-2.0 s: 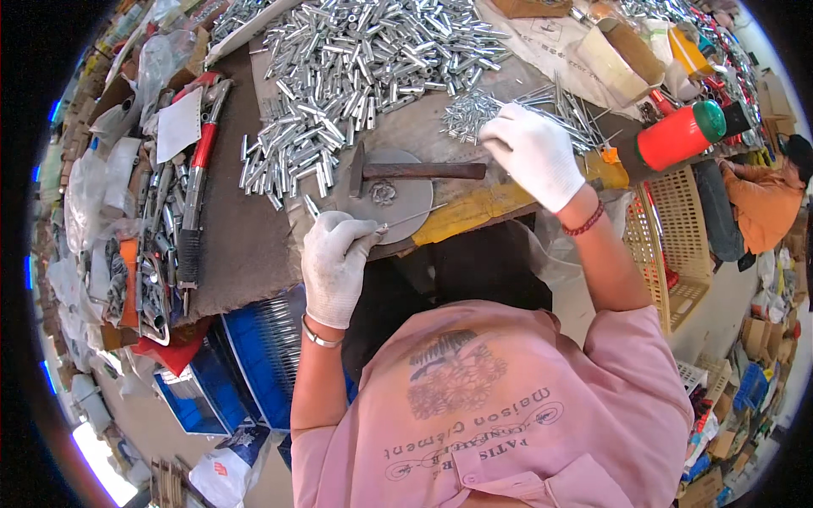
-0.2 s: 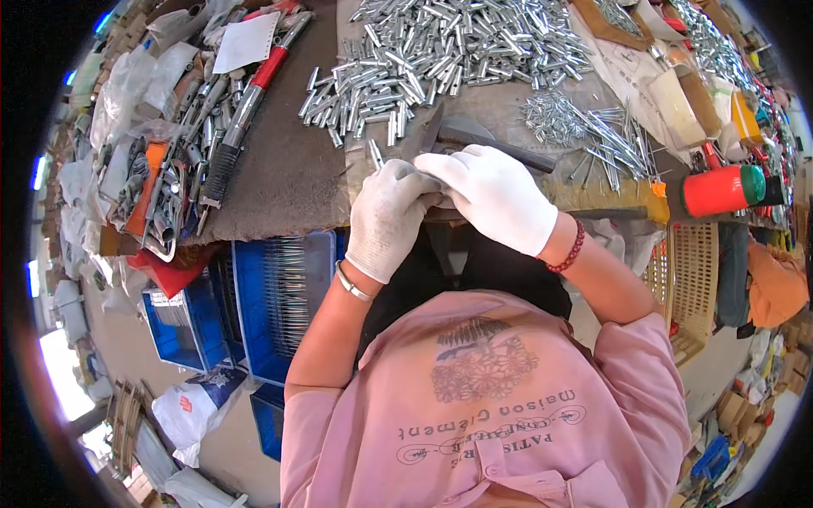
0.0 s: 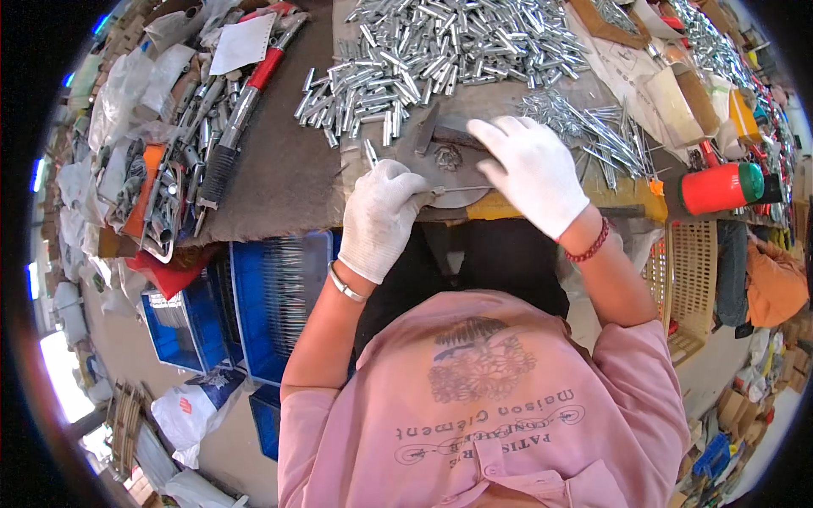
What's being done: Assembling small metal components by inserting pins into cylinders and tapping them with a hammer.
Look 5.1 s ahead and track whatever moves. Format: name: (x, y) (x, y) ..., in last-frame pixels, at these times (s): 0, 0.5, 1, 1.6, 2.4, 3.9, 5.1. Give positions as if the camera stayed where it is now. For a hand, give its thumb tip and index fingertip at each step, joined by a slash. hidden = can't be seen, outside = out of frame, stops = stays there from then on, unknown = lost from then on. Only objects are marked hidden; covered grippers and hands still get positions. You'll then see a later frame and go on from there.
hammer with dark wooden handle: (462, 138) (488, 196) (472, 151) (465, 143) stops
metal cylinder with thin rod: (451, 189) (435, 193) (449, 193) (440, 213) (297, 337) hidden hidden
left hand: (425, 200)/(424, 194) (426, 200)/(425, 191) (425, 203)/(423, 196) (429, 221)/(415, 186) (294, 333)/(287, 335) (362, 169)/(365, 159) (420, 192)/(419, 182)
right hand: (491, 161)/(475, 126) (525, 221)/(492, 198) (496, 190)/(490, 168) (459, 262)/(456, 251) (505, 187)/(490, 162) (569, 188)/(569, 181) (464, 185)/(462, 186)

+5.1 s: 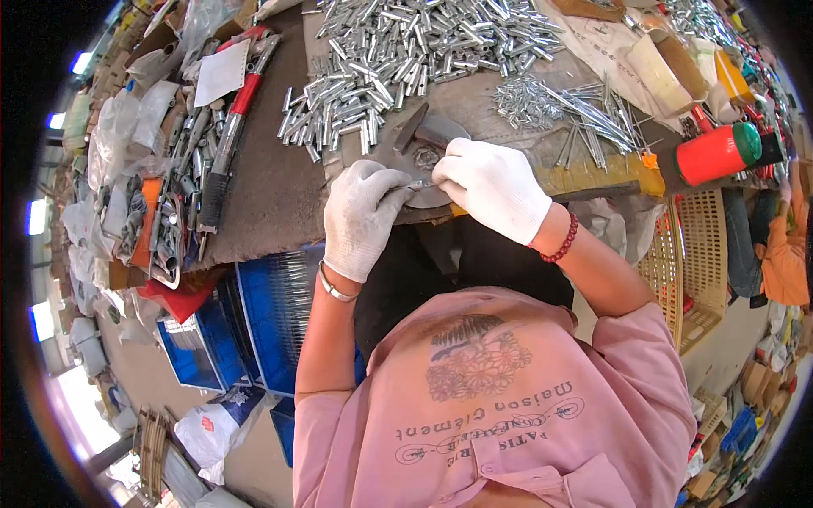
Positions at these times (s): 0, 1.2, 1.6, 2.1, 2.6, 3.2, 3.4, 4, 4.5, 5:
hammer with dark wooden handle: (438, 140) (438, 140) (438, 140) (438, 140) (466, 161) (451, 145) stops
small silver cylinder: (415, 185) (417, 194) (420, 191) (420, 192) (419, 191) (420, 193) (418, 195) (396, 203) (293, 344) hidden
thin metal rod: (429, 184) (453, 185) (454, 185) (455, 186) (455, 186) (447, 192) (441, 214) (414, 231) hidden hidden
left hand: (406, 194)/(403, 185) (409, 201)/(409, 195) (409, 204)/(409, 196) (411, 202)/(408, 196) (413, 203)/(411, 195) (410, 206)/(407, 197) (410, 210)/(406, 192) (407, 223)/(379, 196) (294, 342)/(289, 345) (300, 356)/(302, 355)
right hand: (448, 183)/(447, 183) (517, 119)/(516, 117) (436, 184)/(435, 182) (442, 180)/(430, 158) (507, 199)/(474, 171) (471, 203)/(470, 189) (462, 232)/(461, 220) (436, 264)/(430, 247) (477, 181)/(458, 152) (487, 182)/(469, 156)

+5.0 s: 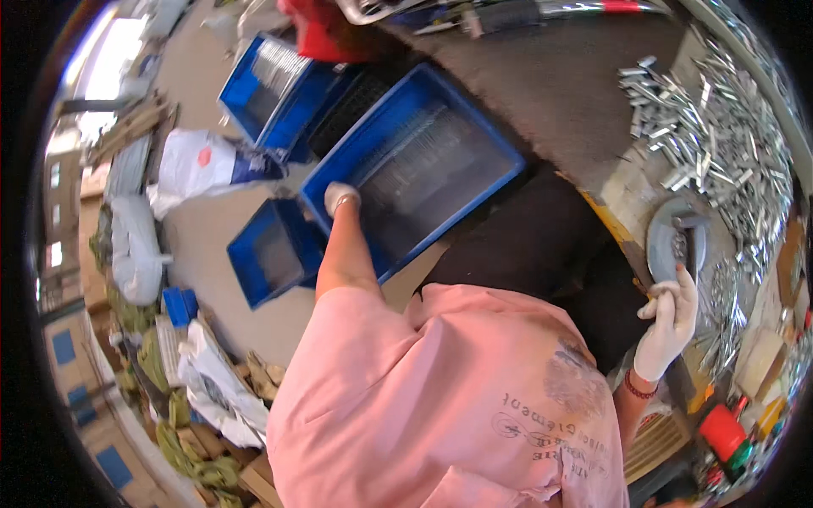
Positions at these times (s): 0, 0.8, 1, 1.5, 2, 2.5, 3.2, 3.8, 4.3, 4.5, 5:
small silver cylinder: hidden hidden hidden (646, 208) (648, 237) (642, 244) (642, 241) (639, 245) hidden hidden hidden
left hand: (343, 189)/(343, 189) (611, 144)/(628, 118) (650, 165)/(667, 139) (644, 209)/(646, 198) (638, 235)/(647, 232) (633, 244)/(640, 238) (632, 239)/(640, 237) (631, 247)/(637, 242) stops
right hand: (665, 291)/(676, 264) (637, 293)/(641, 272) (646, 317)/(655, 307) (698, 326)/(698, 327) (665, 279)/(666, 278) (657, 272)/(655, 270) (705, 298)/(708, 296) (663, 262)/(660, 252) (652, 256)/(668, 234) (651, 253)/(668, 234) (655, 272)/(679, 249)

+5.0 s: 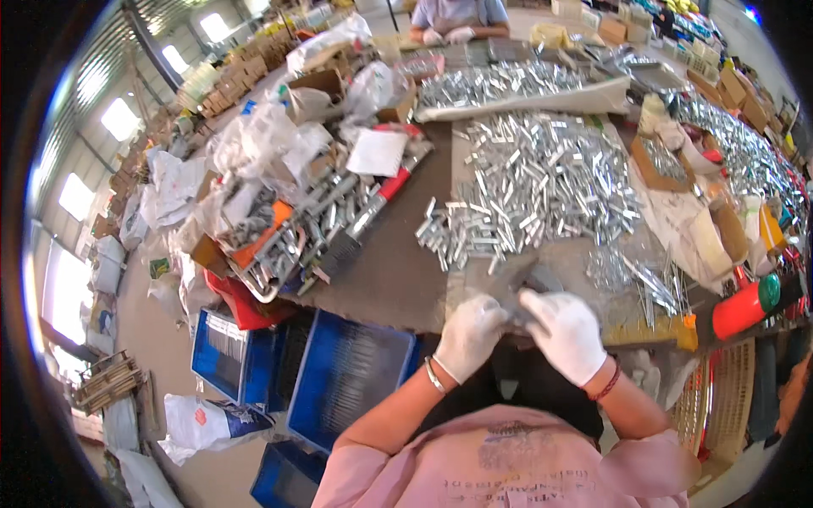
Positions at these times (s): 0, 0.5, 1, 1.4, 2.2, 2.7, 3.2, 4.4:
hammer with dark wooden handle: (533, 284) (546, 303) (548, 296) (546, 288) stops
small silver cylinder: hidden (509, 315) (510, 316) (509, 318) (491, 317) (317, 412) hidden hidden
thin metal rod: hidden (536, 319) (535, 313) (528, 327) (503, 347) hidden hidden hidden
left hand: (504, 327)/(506, 318) (501, 323)/(503, 316) (502, 326)/(502, 318) (500, 326)/(500, 317) (494, 340)/(479, 310) (319, 413)/(314, 411) (324, 415)/(324, 414) (478, 254)/(474, 243)
right hand: (531, 322)/(524, 297) (569, 330)/(559, 302) (571, 328)/(562, 295) (542, 336)/(549, 333) (516, 371)/(510, 348) (559, 309)/(552, 284) (565, 313)/(557, 291) (600, 345)/(600, 338)

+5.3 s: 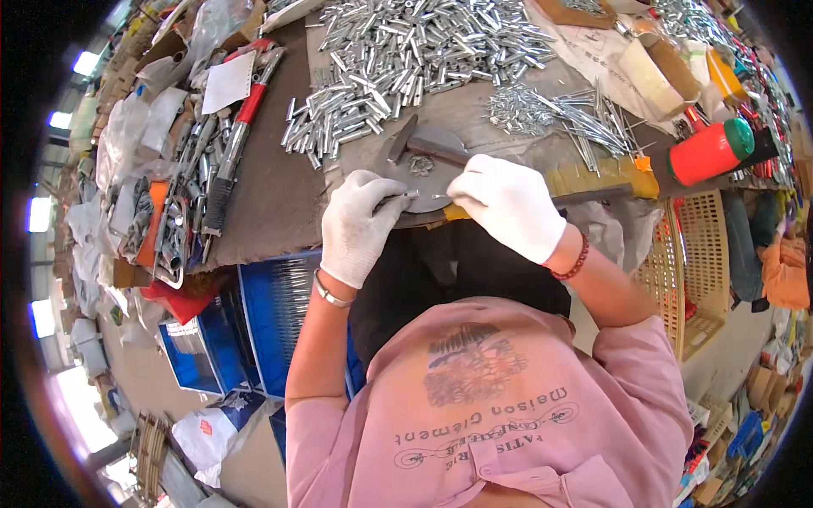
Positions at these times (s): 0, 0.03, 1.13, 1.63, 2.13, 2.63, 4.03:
small silver cylinder: (410, 194) (410, 193) (413, 202) (415, 200) (418, 198) (414, 204) (422, 208)
thin metal rod: (438, 196) (434, 195) (451, 190) (447, 190) (444, 189) hidden (453, 205)
left hand: (401, 201)/(400, 193) (402, 200)/(400, 192) (408, 209)/(405, 201) (417, 212)/(413, 209) (416, 202)/(410, 198) (414, 210)/(407, 202) (418, 214)/(410, 209)
right hand: (469, 195)/(465, 193) (462, 195)/(460, 194) (514, 140)/(510, 138) (520, 140)/(519, 141) (512, 135)/(510, 133) (432, 201)/(432, 197) (478, 178)/(465, 151)

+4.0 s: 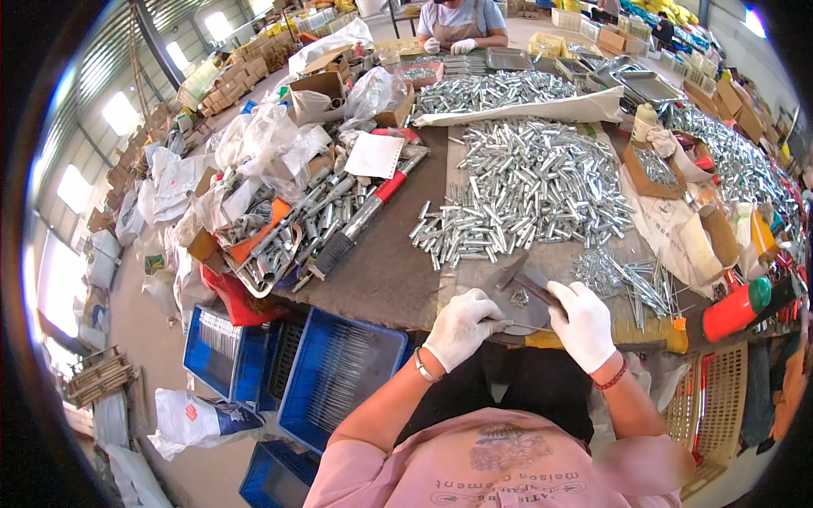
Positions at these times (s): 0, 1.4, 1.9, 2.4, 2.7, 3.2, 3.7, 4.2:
small silver cylinder: (504, 324) (501, 318) (499, 318) (404, 343) (331, 374) (320, 410) (332, 418) (327, 418)
thin metal rod: (528, 328) (515, 339) (510, 350) (430, 370) (354, 392) (336, 416) (343, 424) hidden
left hand: (499, 327)/(495, 321) (493, 325)/(497, 312) (496, 336)/(479, 306) (405, 361)/(397, 323) (328, 387)/(325, 357) (327, 437)/(312, 437) (325, 437)/(316, 437) unknown
right hand: (554, 312)/(551, 289) (523, 353)/(517, 341) (514, 369)/(507, 362) (446, 388)/(435, 384) (368, 404)/(364, 401) (345, 423)/(344, 421) (346, 430)/(348, 426) (340, 425)/(338, 421)

